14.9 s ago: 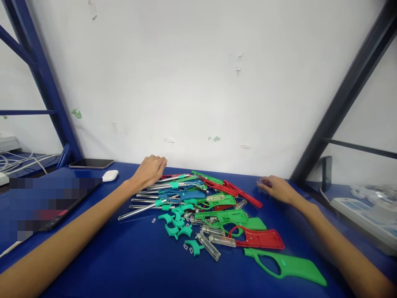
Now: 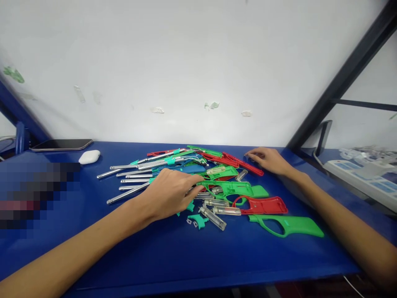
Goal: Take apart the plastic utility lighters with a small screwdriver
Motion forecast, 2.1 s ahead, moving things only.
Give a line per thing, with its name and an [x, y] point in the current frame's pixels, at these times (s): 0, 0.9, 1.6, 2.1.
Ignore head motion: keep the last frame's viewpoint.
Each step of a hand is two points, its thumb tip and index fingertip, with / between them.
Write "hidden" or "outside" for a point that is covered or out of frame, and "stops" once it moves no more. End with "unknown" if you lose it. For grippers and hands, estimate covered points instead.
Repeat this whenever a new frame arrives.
green plastic lighter shell half: [231, 188] [220, 168] [225, 160] [223, 162]
left hand: [202, 186]/[202, 182] [193, 167]/[195, 159] [174, 150]/[168, 150] [163, 161]/[160, 154]
right hand: [246, 158]/[246, 155] [226, 176]/[221, 149] [229, 166]/[223, 154] [229, 166]/[223, 154]

